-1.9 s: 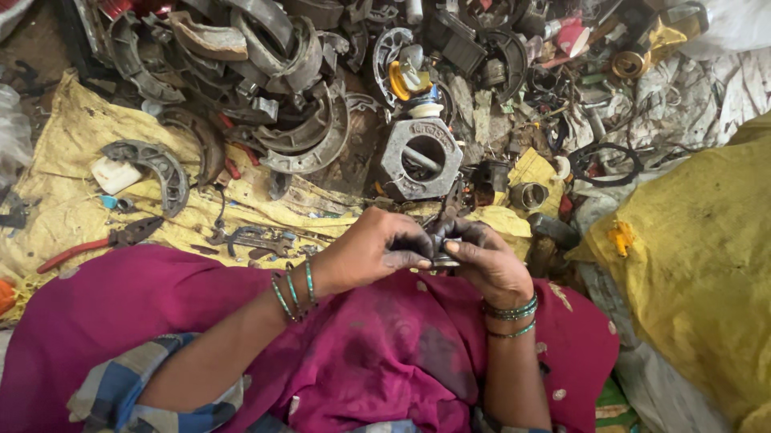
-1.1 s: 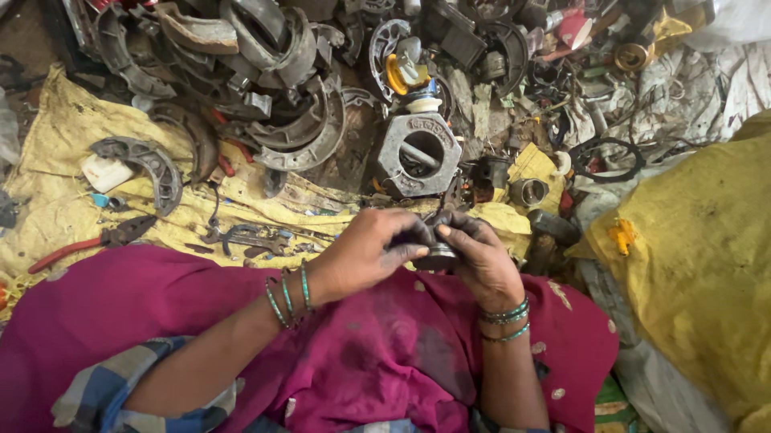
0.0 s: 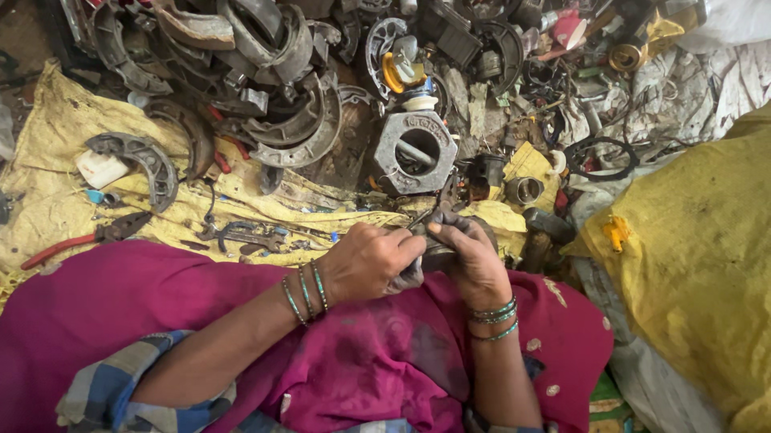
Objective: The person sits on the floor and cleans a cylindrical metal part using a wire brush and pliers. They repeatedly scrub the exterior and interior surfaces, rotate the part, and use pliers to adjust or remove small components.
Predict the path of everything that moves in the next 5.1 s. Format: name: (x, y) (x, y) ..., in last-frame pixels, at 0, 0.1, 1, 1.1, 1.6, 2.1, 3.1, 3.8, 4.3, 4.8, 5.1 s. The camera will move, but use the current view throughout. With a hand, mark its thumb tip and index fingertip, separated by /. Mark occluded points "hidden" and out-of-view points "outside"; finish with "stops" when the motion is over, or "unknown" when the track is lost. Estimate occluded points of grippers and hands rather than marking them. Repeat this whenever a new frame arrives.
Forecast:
small cylindrical metal piston: (435, 245) (432, 242) (431, 237) (433, 237) (445, 227) (436, 215) (421, 193) (387, 202) (395, 213) (385, 211) (369, 205)
left hand: (417, 267)/(412, 252) (415, 263)/(406, 244) (413, 250)/(407, 232) (414, 246)/(411, 231) (421, 236)/(407, 211) (432, 239)/(411, 176) (405, 210)/(403, 174) (357, 190)/(386, 182) (377, 196)/(397, 187) (375, 187)/(391, 183) (362, 174)/(380, 181)
right hand: (436, 223)/(432, 219) (437, 221)/(434, 220) (451, 228)/(440, 209) (455, 229)/(437, 210) (467, 221)/(459, 199) (469, 210)/(448, 193) (428, 215)/(430, 207) (443, 219)/(453, 207) (427, 215)/(431, 205) (410, 213)/(416, 201) (446, 205)/(451, 201)

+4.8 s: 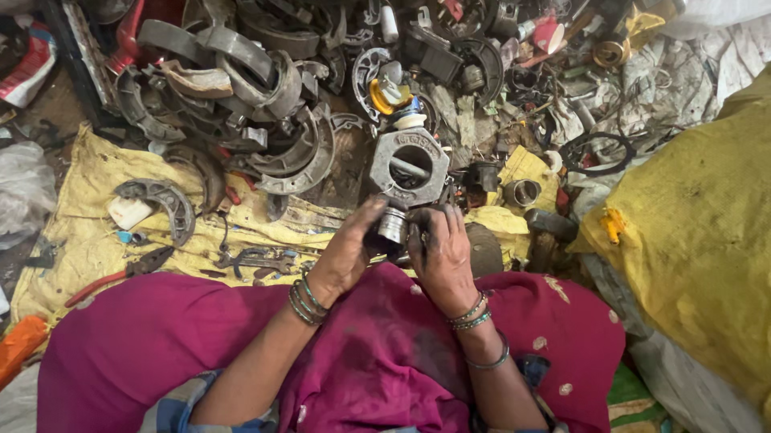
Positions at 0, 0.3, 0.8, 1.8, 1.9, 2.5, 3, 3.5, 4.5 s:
small cylindrical metal piston: (389, 227) (374, 222) (362, 214) (347, 222) (342, 218) (308, 206) (318, 203) (302, 214) (297, 215)
large red-handled pliers: (422, 248) (422, 248) (425, 242) (432, 246) (435, 242) (418, 252) (388, 276) (360, 293) (331, 317)
left hand: (379, 205)/(394, 200) (365, 194)/(383, 199) (352, 188)/(359, 188) (332, 194)/(354, 179) (324, 196)/(342, 177) (295, 216)/(317, 159) (309, 208)/(319, 155) (294, 222)/(321, 165) (311, 241)/(325, 190)
right hand: (413, 228)/(417, 216) (450, 216)/(454, 212) (416, 252)/(430, 255) (441, 244)/(457, 259) (465, 227)/(454, 236) (468, 253)/(466, 226) (442, 306)/(417, 270) (424, 312)/(400, 289) (403, 309)/(380, 302)

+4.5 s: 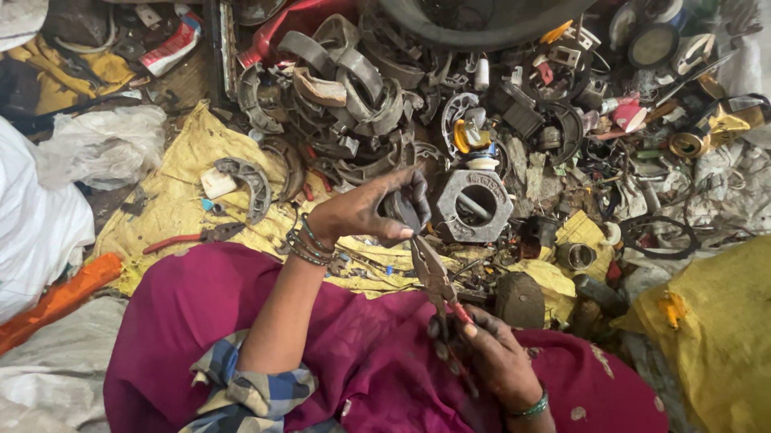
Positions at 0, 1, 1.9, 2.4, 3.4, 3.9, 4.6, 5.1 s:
small cylindrical metal piston: (401, 212) (405, 216) (409, 213) (423, 198) (436, 199) (443, 193) (506, 230) (500, 240)
large red-handled pliers: (443, 300) (452, 299) (443, 297) (525, 264) (480, 264) (511, 259) hidden hidden
left hand: (410, 237)/(429, 196) (406, 228)/(422, 177) (419, 239)/(419, 162) (431, 195)/(435, 185) (455, 205)/(440, 179) (443, 185)/(446, 178) (493, 238)/(495, 212) (487, 244)/(491, 216)
right hand: (468, 326)/(443, 315) (475, 333)/(454, 311) (461, 327)/(441, 316) (536, 287)/(515, 274) (479, 292)/(478, 290) (513, 272)/(531, 268) (521, 238)/(516, 219) (481, 255)/(503, 227)

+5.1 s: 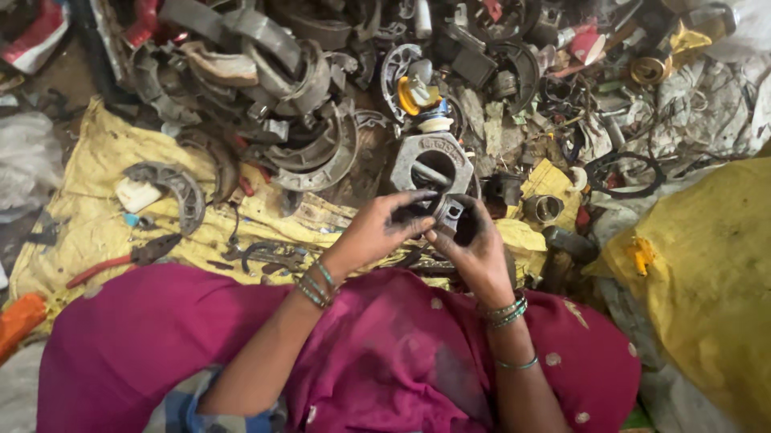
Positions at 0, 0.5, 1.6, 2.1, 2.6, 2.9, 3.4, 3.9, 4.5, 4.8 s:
small cylindrical metal piston: (447, 215) (429, 218) (434, 227) (448, 224) (450, 219) (440, 227) (438, 230) (441, 229) (424, 223) (433, 225)
left hand: (434, 223)/(435, 190) (392, 183)/(388, 171) (388, 191)/(383, 176) (394, 189)/(382, 175) (438, 256)/(445, 197) (437, 257)/(446, 203) (436, 256)/(438, 200) (433, 257)/(438, 199) (433, 249)/(429, 200) (435, 253)/(431, 199)
right hand: (430, 235)/(450, 199) (420, 227)/(448, 193) (422, 227)/(456, 197) (439, 227)/(457, 207) (484, 206)/(453, 197) (477, 207)/(446, 204) (464, 211)/(444, 210) (464, 212)/(445, 211) (459, 214)/(440, 212) (467, 206)/(439, 213)

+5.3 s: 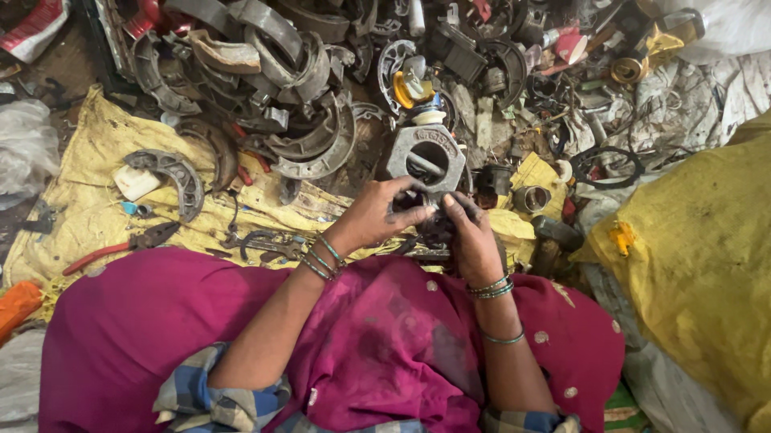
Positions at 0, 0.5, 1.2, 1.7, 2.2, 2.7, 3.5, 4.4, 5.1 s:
small cylindrical metal piston: (431, 212) (439, 213) (440, 217) (440, 216) (450, 212) (434, 205) (432, 214) (434, 208) (434, 199)
left hand: (432, 213)/(426, 192) (437, 239)/(450, 187) (421, 222)/(444, 194) (418, 224)/(441, 198) (425, 229)/(451, 191) (437, 226)/(436, 181) (435, 236)/(434, 187) (432, 234)/(433, 183) (427, 228)/(424, 176)
right hand: (452, 201)/(444, 193) (466, 191)/(445, 190) (462, 198)/(450, 195) (461, 195)/(452, 194) (479, 192)/(461, 187) (460, 198)/(445, 189) (468, 196)/(448, 192) (451, 204)/(443, 192) (435, 219)/(448, 182)

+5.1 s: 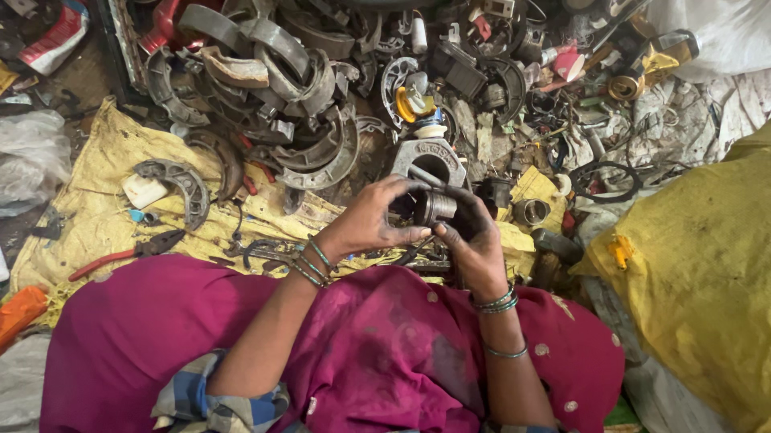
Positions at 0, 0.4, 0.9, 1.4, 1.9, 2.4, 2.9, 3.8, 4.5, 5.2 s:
left hand: (427, 237)/(424, 186) (425, 239)/(426, 187) (432, 240)/(433, 187) (431, 241)/(425, 195) (432, 240)/(429, 197) (429, 222)/(423, 201) (431, 242)/(433, 190) (410, 219)/(425, 197) (422, 207)/(434, 178) (420, 248)/(438, 208)
right hand: (435, 229)/(448, 193) (436, 228)/(444, 196) (462, 216)/(447, 204) (455, 214)/(437, 214) (455, 209)/(434, 217) (448, 208)/(431, 218) (456, 207)/(433, 212) (436, 220)/(421, 215) (477, 209)/(453, 201) (459, 210)/(436, 212)

